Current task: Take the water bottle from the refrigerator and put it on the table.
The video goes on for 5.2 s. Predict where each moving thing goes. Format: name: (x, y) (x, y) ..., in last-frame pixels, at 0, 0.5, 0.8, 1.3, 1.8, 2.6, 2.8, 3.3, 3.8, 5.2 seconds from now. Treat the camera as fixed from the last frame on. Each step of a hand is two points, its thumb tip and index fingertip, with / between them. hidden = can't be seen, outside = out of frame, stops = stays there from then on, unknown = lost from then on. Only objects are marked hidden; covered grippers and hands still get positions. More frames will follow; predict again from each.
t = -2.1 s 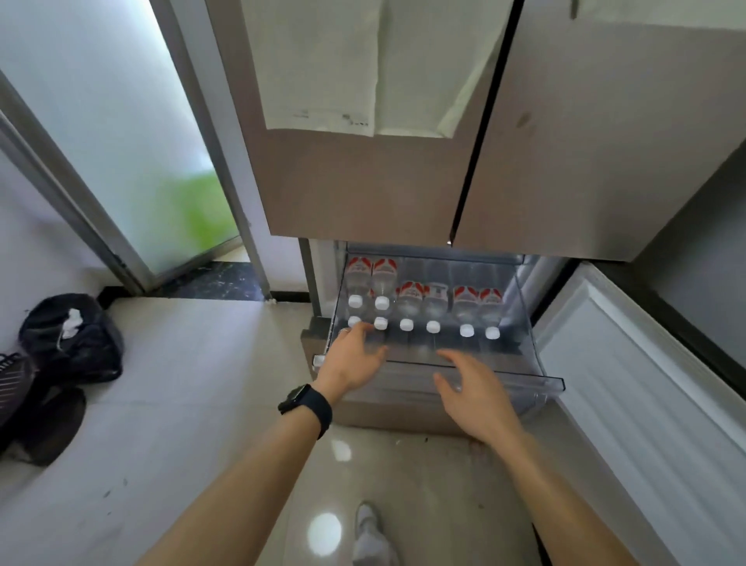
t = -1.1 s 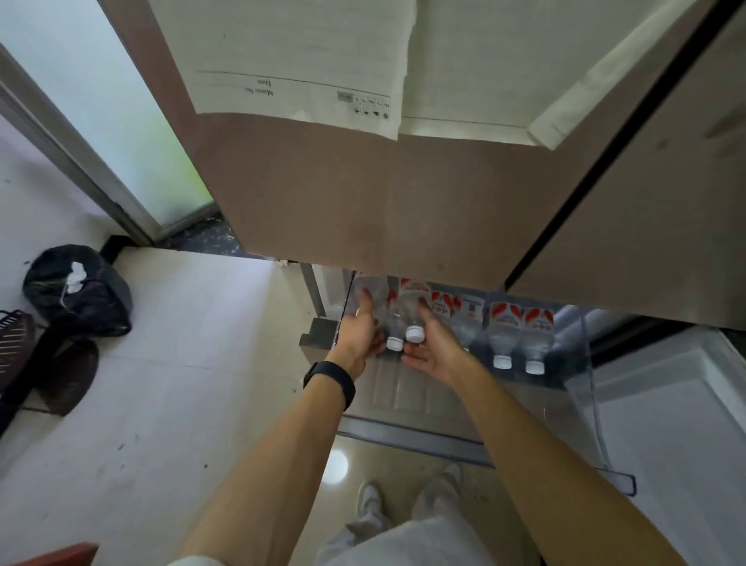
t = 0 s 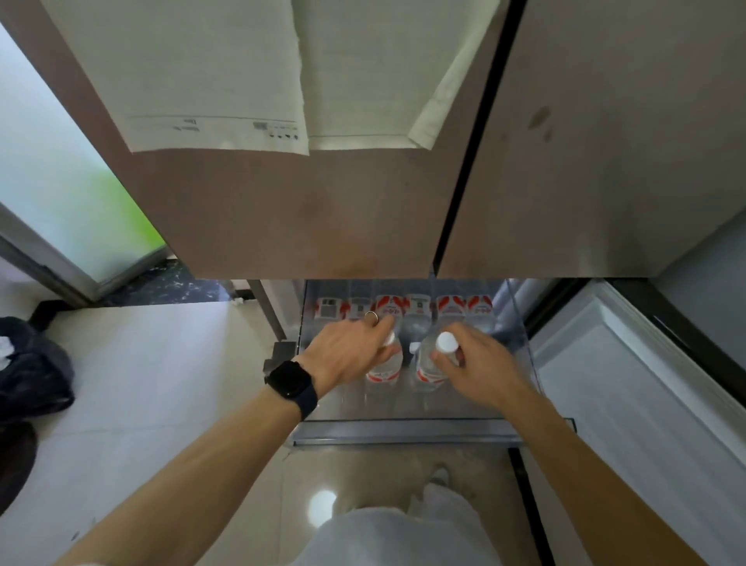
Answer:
clear water bottle with red label: (384, 359) (385, 353) (390, 351) (332, 386) outside hidden hidden hidden hidden hidden
clear water bottle with red label: (434, 361) (434, 354) (434, 349) (456, 397) outside hidden hidden hidden hidden hidden
left hand: (396, 343)/(385, 327) (402, 380)/(384, 328) (412, 372)/(388, 335) (371, 410)/(331, 360) outside unknown
right hand: (435, 350)/(442, 343) (411, 376)/(428, 331) (410, 369)/(432, 333) (429, 409)/(454, 353) outside unknown

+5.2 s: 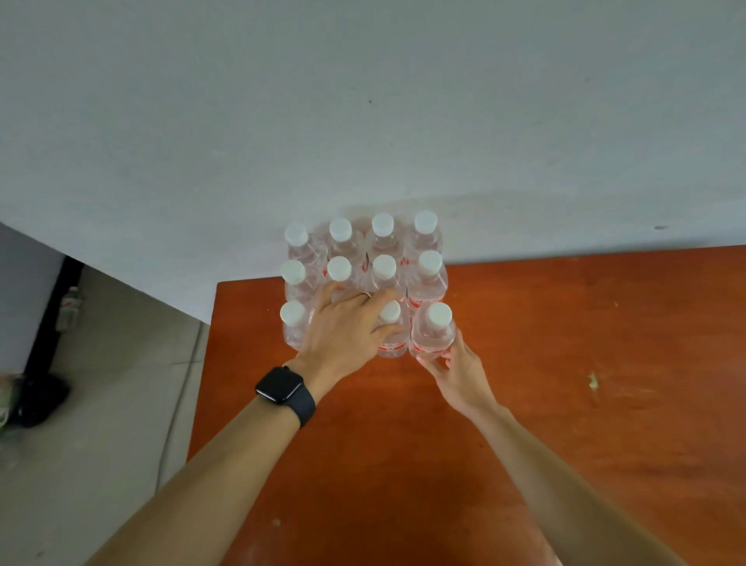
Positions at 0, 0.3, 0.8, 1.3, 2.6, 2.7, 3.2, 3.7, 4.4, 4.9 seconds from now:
left hand: (398, 320)/(392, 292) (404, 323)/(389, 292) (399, 325)/(392, 290) (644, 427)/(656, 379) unknown
right hand: (415, 356)/(439, 319) (416, 356)/(437, 312) (436, 369)/(464, 324) (722, 506)/(710, 449) unknown

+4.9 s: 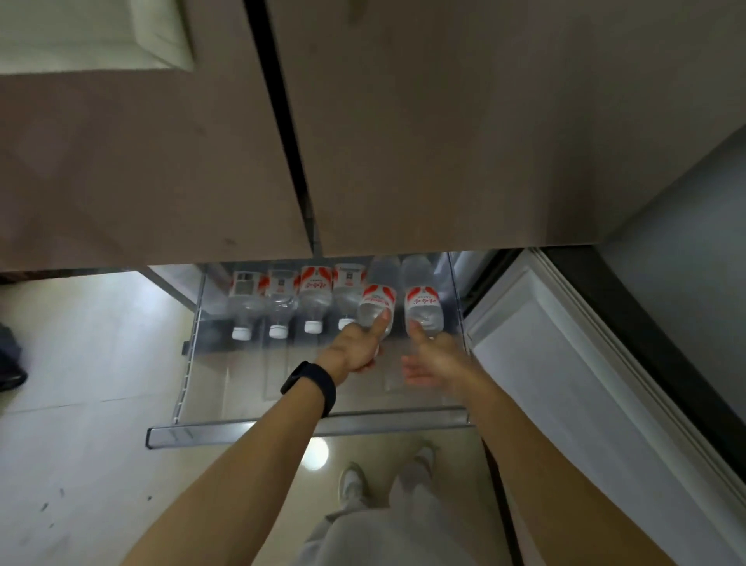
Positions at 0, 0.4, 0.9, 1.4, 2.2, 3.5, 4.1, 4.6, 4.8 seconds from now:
clear water bottle with red label: (378, 300) (362, 328) (357, 347) (362, 337) outside hidden hidden hidden hidden
clear water bottle with red label: (422, 300) (426, 345) (409, 358) (408, 349) outside hidden hidden hidden hidden
left hand: (390, 308)/(383, 343) (357, 317)/(334, 285) (370, 351)/(358, 316) (372, 368)/(371, 330) outside unknown
right hand: (411, 319)/(411, 338) (444, 334)/(463, 321) (404, 353)/(419, 326) (379, 375)/(411, 326) outside unknown

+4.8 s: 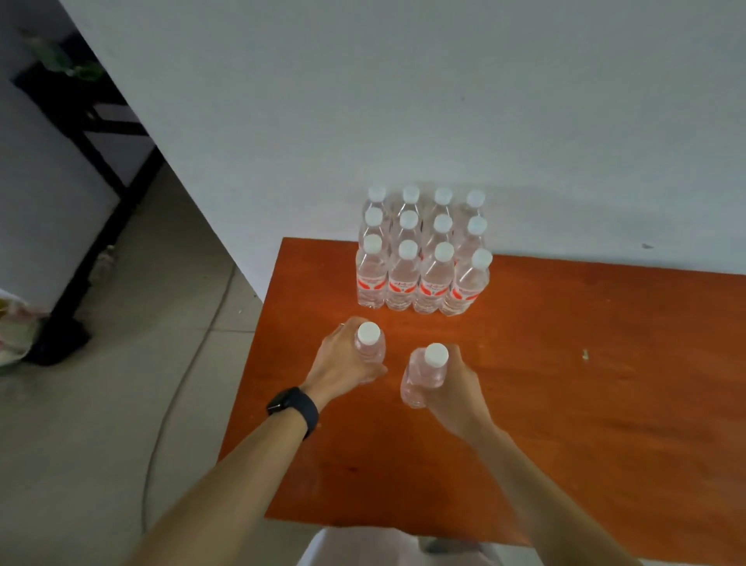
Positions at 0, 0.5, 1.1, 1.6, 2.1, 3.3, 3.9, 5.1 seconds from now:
clear water bottle with red label: (369, 349) (366, 298) (362, 310) (368, 305) (376, 300) stops
clear water bottle with red label: (424, 373) (410, 309) (411, 323) (405, 312) (409, 303) stops
left hand: (388, 370)/(374, 330) (380, 321)/(372, 285) (374, 338)/(356, 300) (378, 326)/(368, 308) (364, 351)/(356, 339) unknown
right hand: (405, 388)/(430, 350) (390, 323)/(416, 292) (387, 343)/(414, 316) (388, 333)/(398, 314) (419, 359)/(440, 340) unknown

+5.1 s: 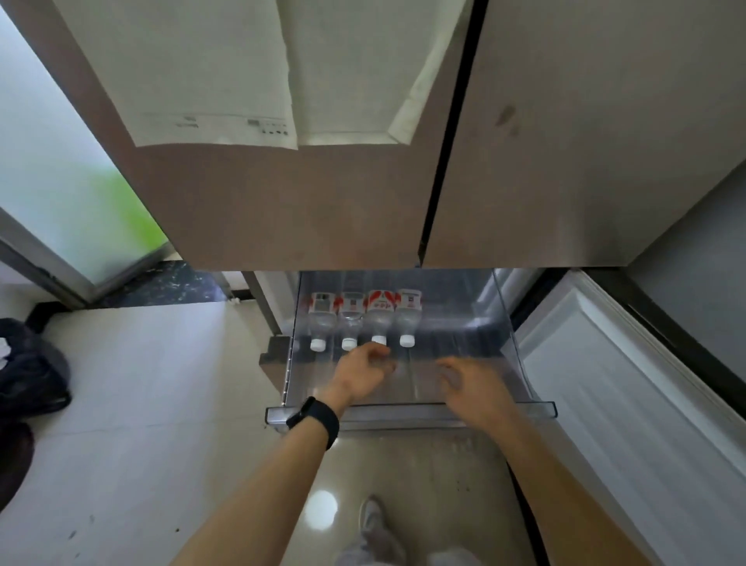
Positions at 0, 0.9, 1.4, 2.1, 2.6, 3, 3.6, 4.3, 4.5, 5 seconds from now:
clear water bottle with red label: (380, 314) (387, 314) (398, 331) (401, 337) (407, 327) (281, 474) hidden hidden hidden hidden
clear water bottle with red label: (408, 314) (427, 316) (456, 343) (453, 346) (464, 338) (458, 439) hidden hidden hidden hidden
left hand: (395, 367)/(390, 358) (399, 313)/(400, 338) (403, 311)/(388, 293) (423, 358)/(414, 319) (430, 342)/(411, 311) (328, 466)/(259, 441) unknown
right hand: (441, 380)/(436, 367) (422, 319)/(419, 348) (467, 325)/(483, 319) (440, 369)/(452, 329) (446, 355)/(459, 328) (425, 470)/(445, 394) unknown

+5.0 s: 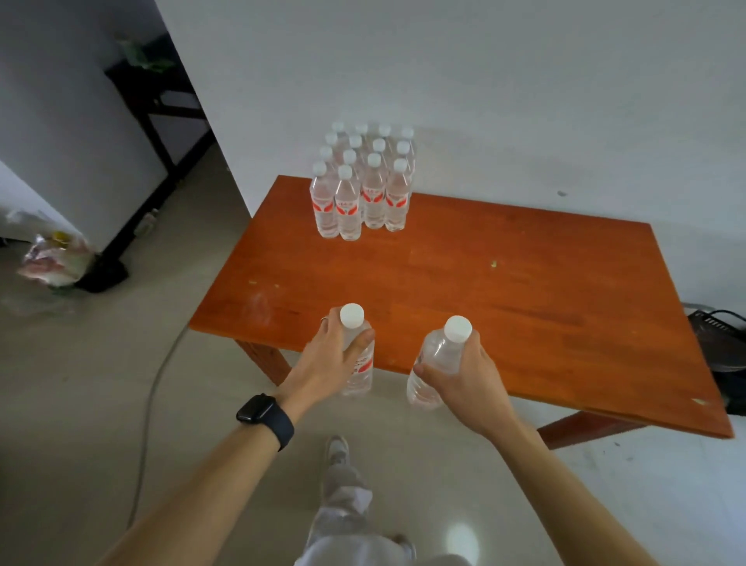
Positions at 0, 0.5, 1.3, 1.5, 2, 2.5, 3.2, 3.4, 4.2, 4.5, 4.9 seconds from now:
clear water bottle with red label: (356, 349) (362, 226) (369, 180) (371, 181) (371, 181) (366, 182) hidden hidden hidden hidden hidden
clear water bottle with red label: (438, 362) (387, 243) (397, 181) (400, 195) (396, 200) (388, 177) hidden hidden hidden hidden hidden
left hand: (371, 330)/(354, 312) (377, 230)/(373, 221) (376, 188)/(364, 177) (375, 190)/(363, 177) (374, 189)/(363, 178) (387, 154)/(392, 148) (735, 311)/outside outside unknown
right hand: (417, 366)/(449, 335) (377, 260)/(400, 244) (383, 200)/(416, 185) (386, 222)/(411, 212) (382, 224)/(403, 218) (419, 208)/(425, 208) outside outside unknown

